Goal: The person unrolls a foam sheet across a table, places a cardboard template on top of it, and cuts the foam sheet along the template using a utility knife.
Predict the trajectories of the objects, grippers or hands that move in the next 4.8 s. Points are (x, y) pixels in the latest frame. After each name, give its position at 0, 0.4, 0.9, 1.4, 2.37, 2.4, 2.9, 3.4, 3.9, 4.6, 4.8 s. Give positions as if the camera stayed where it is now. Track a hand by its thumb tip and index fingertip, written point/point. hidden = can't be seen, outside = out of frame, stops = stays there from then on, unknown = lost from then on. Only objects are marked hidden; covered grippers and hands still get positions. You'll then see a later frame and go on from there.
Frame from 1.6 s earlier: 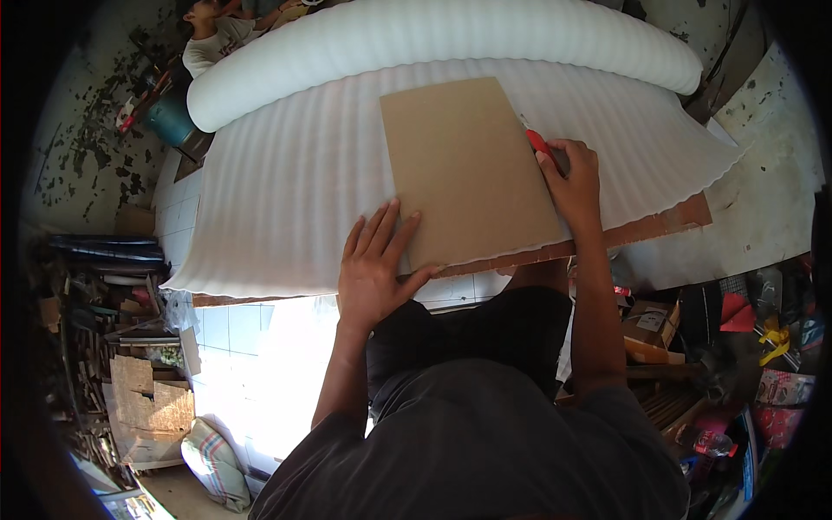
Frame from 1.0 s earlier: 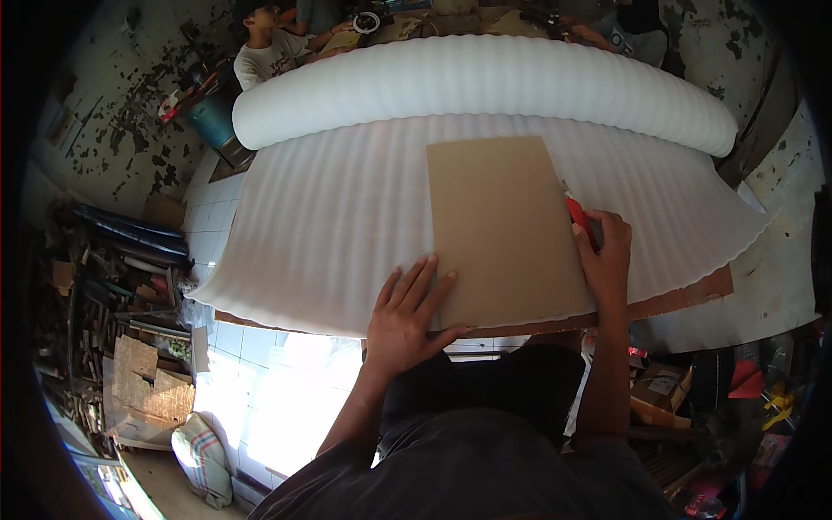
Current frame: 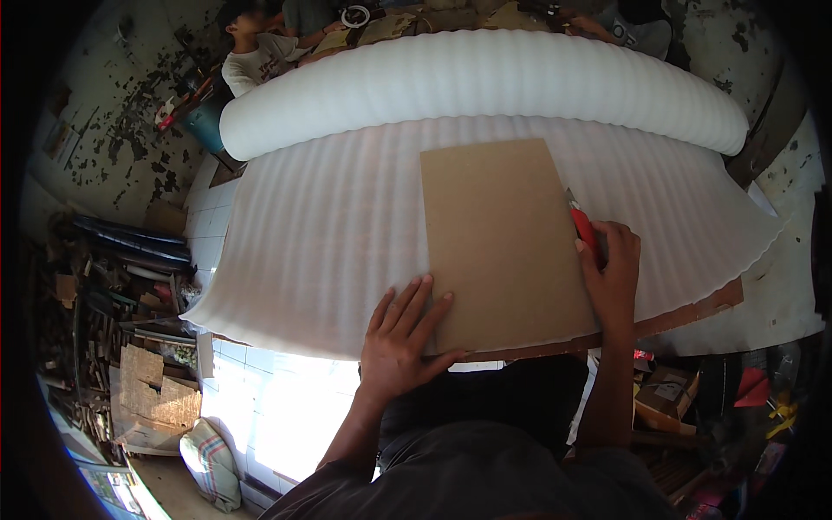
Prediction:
red utility knife: (582, 225) (583, 225) (583, 225) (583, 225) (585, 228) (585, 227) (583, 227) (582, 229) (613, 220) (603, 225) (621, 220)

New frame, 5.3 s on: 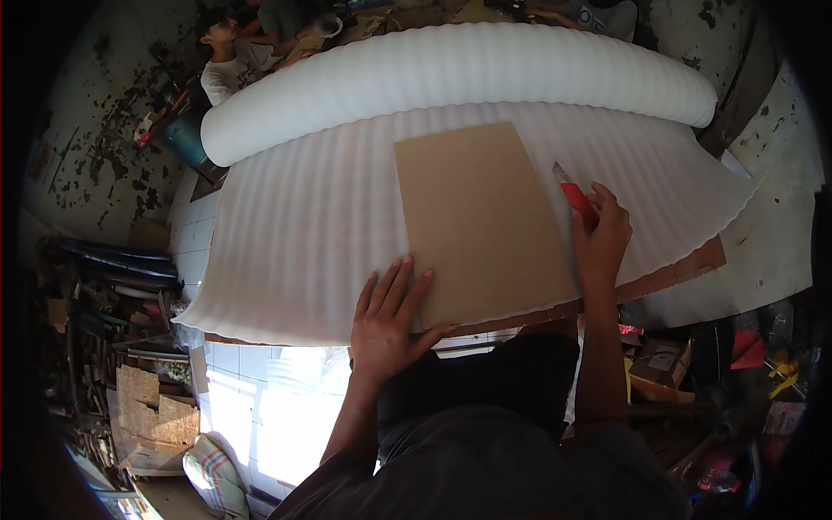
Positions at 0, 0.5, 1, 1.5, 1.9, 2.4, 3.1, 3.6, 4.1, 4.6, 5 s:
brown cardboard template: (480, 220) (480, 220) (480, 220) (480, 220) (480, 220) (467, 215) (343, 242) (307, 262) (288, 262) (254, 271) (250, 278)
red utility knife: (577, 200) (572, 197) (569, 195) (559, 202) (590, 195) (590, 202) (590, 214) stops
left hand: (448, 325)/(430, 273) (447, 326)/(427, 273) (446, 324)/(427, 272) (450, 327)/(429, 275) (451, 322)/(430, 274) (452, 321)/(425, 265) (316, 299)/(291, 280) (248, 327)/(230, 321) (245, 337)/(224, 336) stops
right hand: (579, 213)/(595, 185) (585, 210)/(600, 187) (582, 207)/(592, 188) (567, 215)/(582, 190) (588, 205)/(598, 189) (546, 237)/(558, 211) (409, 278)/(406, 248) (379, 306)/(352, 259) (352, 302)/(317, 254) (296, 308)/(265, 272) (290, 313)/(260, 283)

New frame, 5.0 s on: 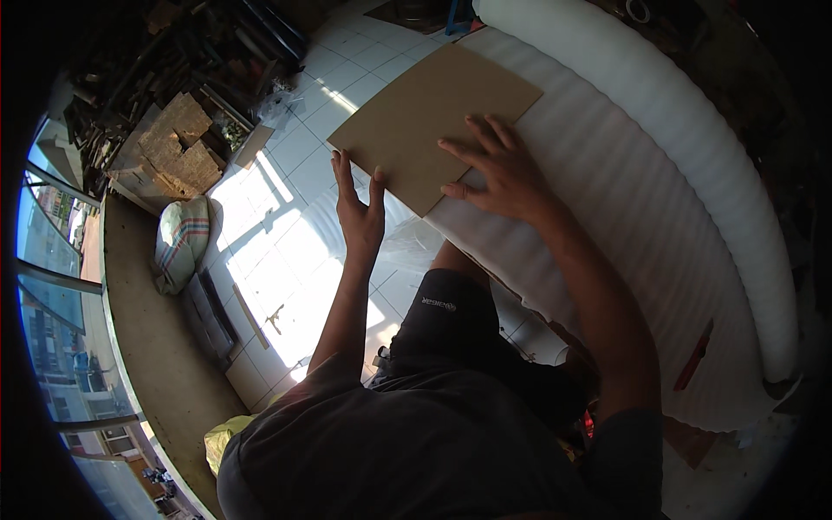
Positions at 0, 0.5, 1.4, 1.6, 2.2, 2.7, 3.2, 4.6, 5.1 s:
right hand: (448, 191)/(446, 141) (450, 191)/(450, 147) (461, 167)/(467, 134) (459, 170)/(468, 138) (497, 118)/(513, 96) (524, 93)/(537, 89) (528, 91)/(540, 88) (531, 93)/(533, 90) (529, 89)/(530, 85)

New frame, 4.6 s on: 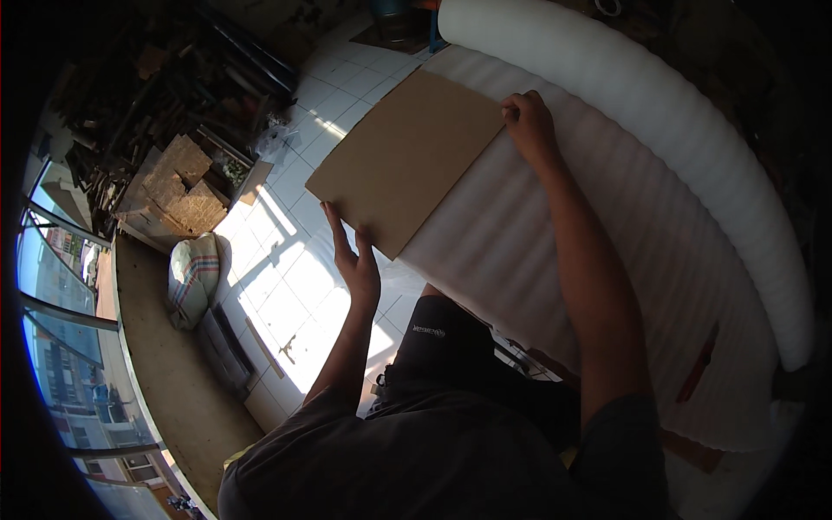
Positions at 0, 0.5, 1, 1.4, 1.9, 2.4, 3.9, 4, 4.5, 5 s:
left hand: (360, 225)/(327, 201) (360, 221)/(325, 199) (361, 222)/(327, 202) (360, 222)/(327, 199) (361, 222)/(327, 199) (361, 224)/(327, 199) (448, 112)/(436, 99) (448, 111)/(435, 98) (452, 109)/(437, 94) (461, 111)/(429, 85)

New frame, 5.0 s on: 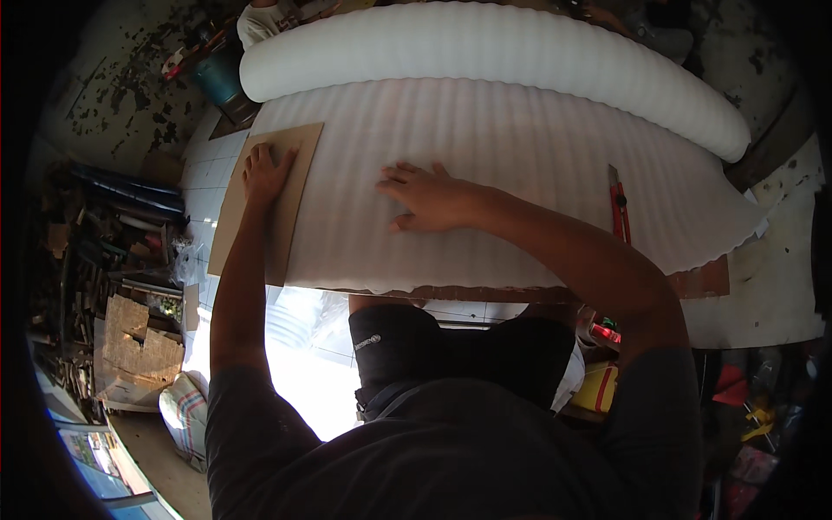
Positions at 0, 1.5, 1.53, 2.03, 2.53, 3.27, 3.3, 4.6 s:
red utility knife: (619, 207) (305, 105) (297, 104) (272, 124) (270, 127) (296, 119) (298, 118) (337, 106)
right hand: (395, 218)/(388, 178) (317, 112)/(316, 106) (306, 110)/(301, 102) (279, 124)/(266, 119) (279, 127)/(264, 125) (304, 118)/(289, 117) (308, 118)/(291, 117) (346, 106)/(332, 106)

